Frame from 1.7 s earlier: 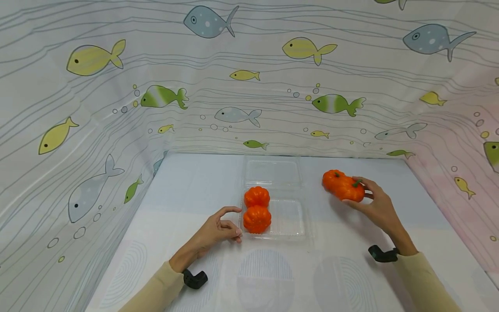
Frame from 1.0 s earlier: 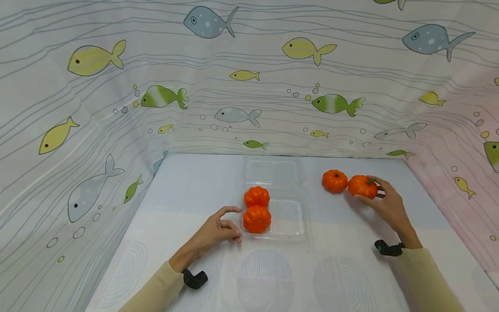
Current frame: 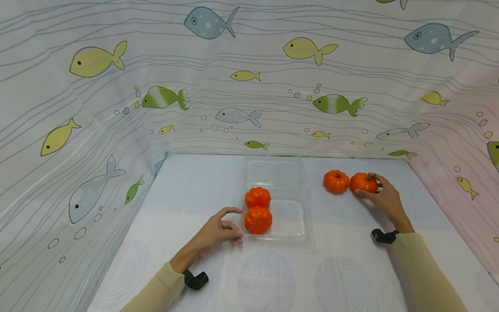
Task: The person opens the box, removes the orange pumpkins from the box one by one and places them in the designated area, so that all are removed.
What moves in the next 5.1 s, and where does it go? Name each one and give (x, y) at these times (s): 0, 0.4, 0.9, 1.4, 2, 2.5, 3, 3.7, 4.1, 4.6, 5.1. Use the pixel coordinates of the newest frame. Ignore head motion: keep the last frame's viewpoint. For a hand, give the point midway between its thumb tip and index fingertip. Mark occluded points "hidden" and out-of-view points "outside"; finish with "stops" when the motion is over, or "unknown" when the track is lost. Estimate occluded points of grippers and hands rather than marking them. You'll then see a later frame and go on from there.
right hand: (362, 182) (362, 181) (367, 174) (353, 172) (321, 178) (300, 187) (281, 198) (262, 212) (253, 215) (258, 217) (258, 222)

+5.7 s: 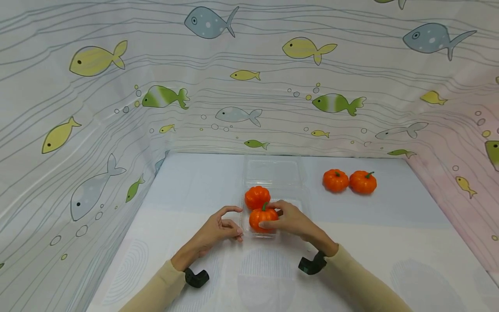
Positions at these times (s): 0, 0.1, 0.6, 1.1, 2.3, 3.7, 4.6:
small orange pumpkin: (264, 220) (264, 219) (266, 214) (268, 210) (291, 201) (329, 195) (340, 197)
right hand: (258, 217) (259, 217) (261, 213) (264, 211) (288, 201) (328, 196) (339, 197)

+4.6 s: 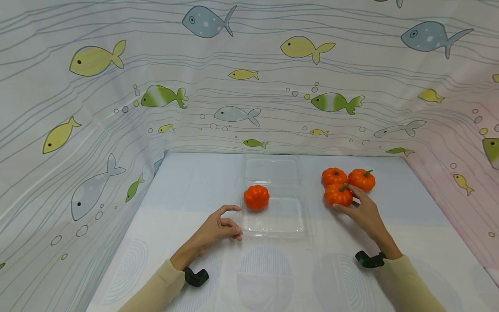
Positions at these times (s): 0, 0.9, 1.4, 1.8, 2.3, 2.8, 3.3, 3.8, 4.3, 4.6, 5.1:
small orange pumpkin: (256, 198) (256, 198) (256, 198) (256, 198) (256, 198) (256, 198) (256, 198) (256, 198) (256, 206) (256, 214) (258, 210)
right hand: (338, 196) (339, 197) (343, 187) (334, 180) (309, 178) (283, 180) (266, 186) (255, 192) (253, 200) (250, 206) (252, 210)

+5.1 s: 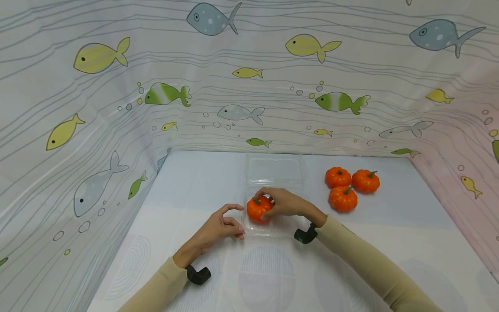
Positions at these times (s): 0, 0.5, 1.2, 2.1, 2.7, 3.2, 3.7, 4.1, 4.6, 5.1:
small orange pumpkin: (260, 210) (259, 210) (262, 204) (274, 198) (284, 197) (293, 198) (304, 198) (317, 199) (332, 198) (347, 199)
right hand: (254, 210) (252, 209) (254, 204) (268, 198) (279, 197) (288, 197) (301, 197) (315, 197) (331, 197) (348, 196)

